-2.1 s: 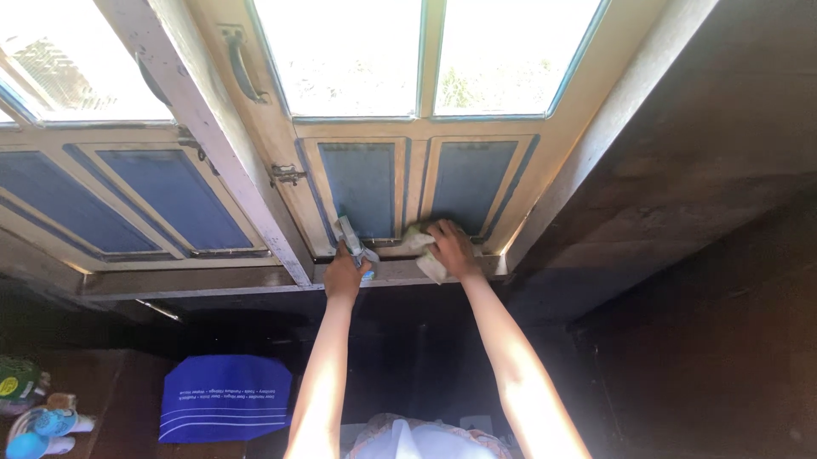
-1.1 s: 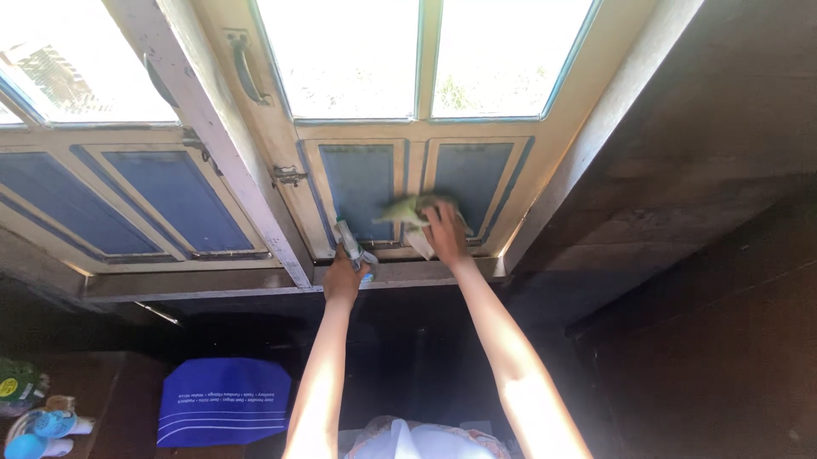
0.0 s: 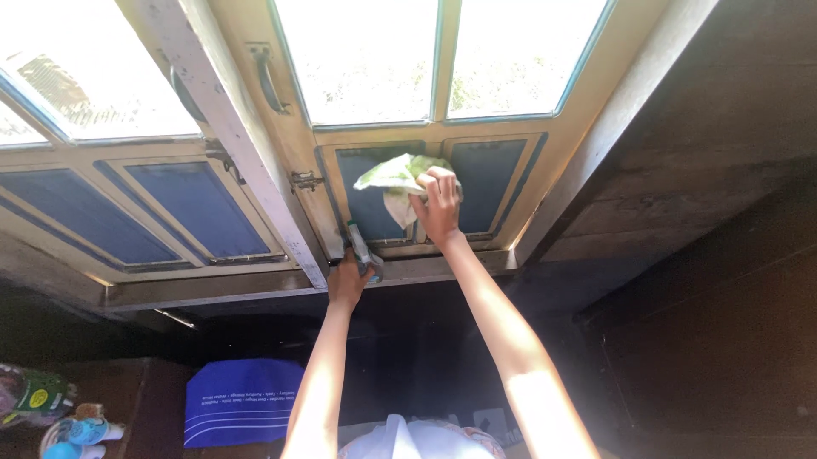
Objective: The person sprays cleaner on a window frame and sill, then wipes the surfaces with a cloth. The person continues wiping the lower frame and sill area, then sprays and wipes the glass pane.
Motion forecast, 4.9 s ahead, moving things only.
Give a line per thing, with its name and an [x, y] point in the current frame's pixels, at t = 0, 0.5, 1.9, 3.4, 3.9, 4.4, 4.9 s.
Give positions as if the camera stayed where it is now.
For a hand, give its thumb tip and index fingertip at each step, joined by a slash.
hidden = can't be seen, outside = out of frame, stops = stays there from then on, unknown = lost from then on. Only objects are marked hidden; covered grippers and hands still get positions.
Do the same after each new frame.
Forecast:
spray bottle with green collar: [365, 259] [364, 259] [362, 258] [365, 258] [364, 266] [369, 300] [352, 332]
pale green cleaning cloth: [406, 184] [420, 226] [418, 218] [411, 234] [461, 278] [464, 287] [489, 290]
left hand: [369, 265]/[348, 250] [368, 263]/[347, 249] [369, 262]/[345, 247] [369, 263]/[346, 247] [370, 270]/[346, 254] [373, 299]/[352, 280] [368, 292]/[353, 285]
right hand: [410, 185]/[419, 183] [425, 230]/[424, 220] [427, 223]/[430, 215] [409, 230]/[410, 223] [461, 274]/[457, 258] [467, 284]/[464, 267] [490, 285]/[495, 275]

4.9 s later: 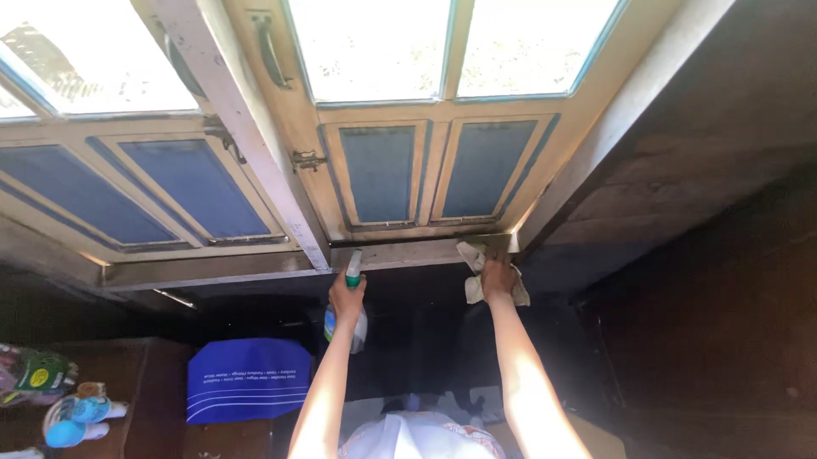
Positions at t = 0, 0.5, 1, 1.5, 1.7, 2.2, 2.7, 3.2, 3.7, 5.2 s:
spray bottle with green collar: [349, 314] [364, 318] [369, 324] [398, 319] [407, 320] [393, 325] [373, 327] [350, 329] [338, 334] [414, 317]
pale green cleaning cloth: [486, 273] [496, 287] [492, 302] [494, 303] [493, 304] [494, 304] [485, 305] [486, 305] [478, 304] [496, 319]
left hand: [364, 275]/[350, 267] [379, 281]/[363, 272] [386, 283]/[371, 275] [420, 282]/[410, 276] [430, 284]/[427, 278] [410, 285]/[398, 277] [388, 283]/[369, 276] [361, 289]/[344, 281] [354, 290]/[338, 287] [451, 291]/[440, 275]
right hand: [487, 268]/[493, 257] [496, 283]/[496, 277] [491, 285]/[493, 277] [494, 287]/[493, 283] [495, 291]/[494, 286] [496, 290]/[494, 284] [485, 293]/[487, 283] [485, 296]/[487, 283] [475, 288]/[478, 280] [495, 305]/[497, 303]

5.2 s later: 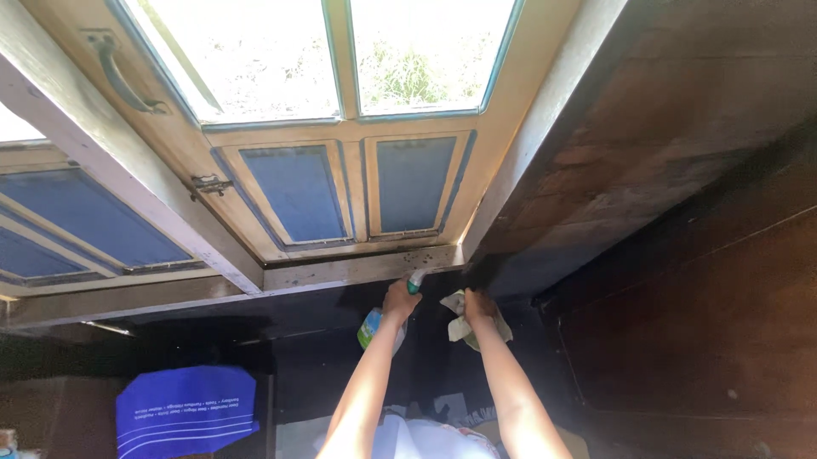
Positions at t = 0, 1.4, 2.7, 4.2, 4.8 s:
spray bottle with green collar: [387, 321] [330, 338] [347, 341] [350, 313] [328, 333]
pale green cleaning cloth: [470, 317] [445, 313] [449, 316] [462, 319] [456, 269]
left hand: [422, 293]/[411, 277] [354, 294]/[339, 286] [354, 292]/[338, 290] [396, 288]/[386, 278] [358, 293]/[346, 287]
right hand: [468, 303]/[470, 301] [443, 301]/[443, 286] [446, 304]/[448, 291] [460, 307]/[462, 298] [457, 269]/[457, 256]

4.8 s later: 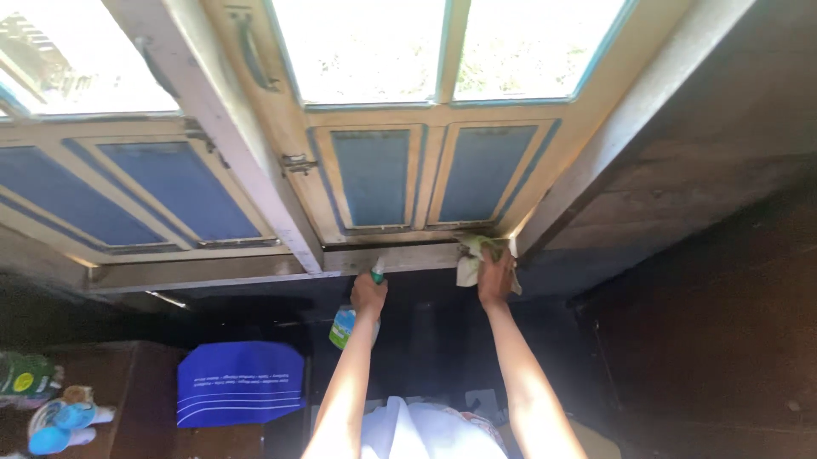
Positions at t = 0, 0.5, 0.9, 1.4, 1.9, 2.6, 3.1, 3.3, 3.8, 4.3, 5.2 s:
spray bottle with green collar: [354, 319] [327, 336] [326, 335] [327, 332] [329, 331] [333, 337] [332, 333] stops
pale green cleaning cloth: [483, 261] [425, 275] [393, 278] [463, 266] [468, 265] [387, 256] [423, 256] [450, 254] [485, 255] [423, 257] [465, 259]
left hand: [384, 281]/[372, 275] [344, 292]/[331, 288] [342, 292]/[328, 288] [343, 289]/[328, 283] [344, 289]/[329, 285] [338, 292]/[325, 289] [340, 289]/[326, 285] stops
right hand: [484, 262]/[485, 248] [421, 275]/[420, 279] [396, 275]/[381, 271] [465, 268]/[464, 266] [467, 266]/[466, 271] [382, 280]/[367, 256] [434, 266]/[424, 256] [457, 269]/[453, 271] [485, 267]/[491, 262] [418, 262]/[418, 244] [475, 251]/[484, 241]

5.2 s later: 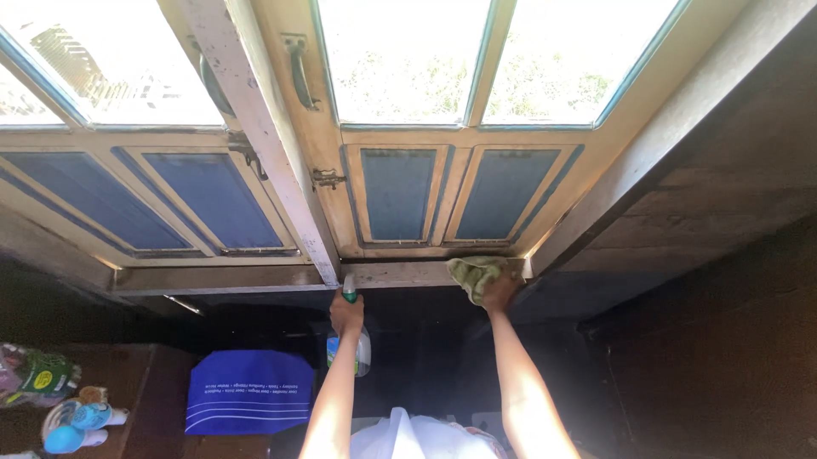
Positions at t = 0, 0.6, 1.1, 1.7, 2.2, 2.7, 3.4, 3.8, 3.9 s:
pale green cleaning cloth: [483, 277] [434, 276] [426, 279] [488, 278] [493, 282] [391, 275] [428, 279] [486, 282] [494, 285]
right hand: [493, 270]/[502, 260] [421, 282]/[439, 254] [426, 280]/[426, 282] [489, 285]/[496, 276] [478, 285]/[487, 297] [390, 282]/[405, 292] [435, 286]/[443, 285] [488, 287]/[501, 272] [497, 290]/[513, 272]

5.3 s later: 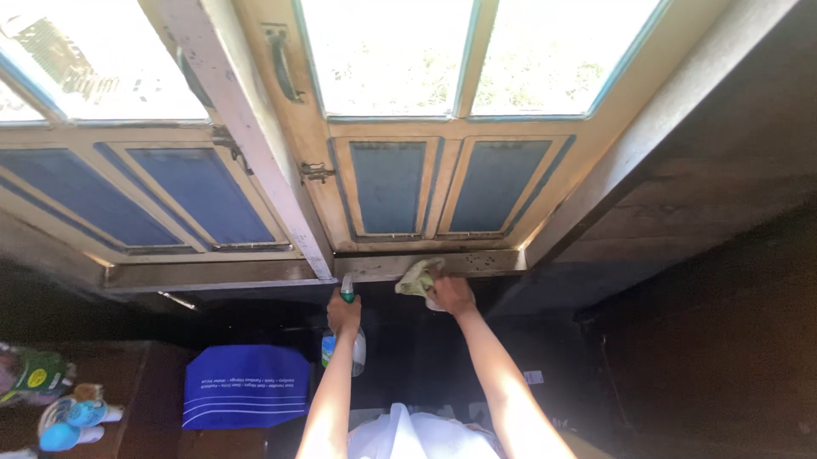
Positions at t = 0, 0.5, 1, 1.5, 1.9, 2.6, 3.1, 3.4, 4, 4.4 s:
pale green cleaning cloth: [423, 280] [478, 277] [464, 274] [396, 274] [390, 273] [463, 276] [475, 276] [427, 276] [404, 277] [449, 276]
right hand: [425, 290]/[441, 295] [480, 278]/[490, 288] [461, 275]/[470, 289] [397, 280]/[410, 282] [394, 280]/[408, 289] [466, 280]/[478, 288] [474, 276]/[480, 282] [426, 274]/[436, 279] [417, 280]/[419, 287] [461, 274]/[461, 284]

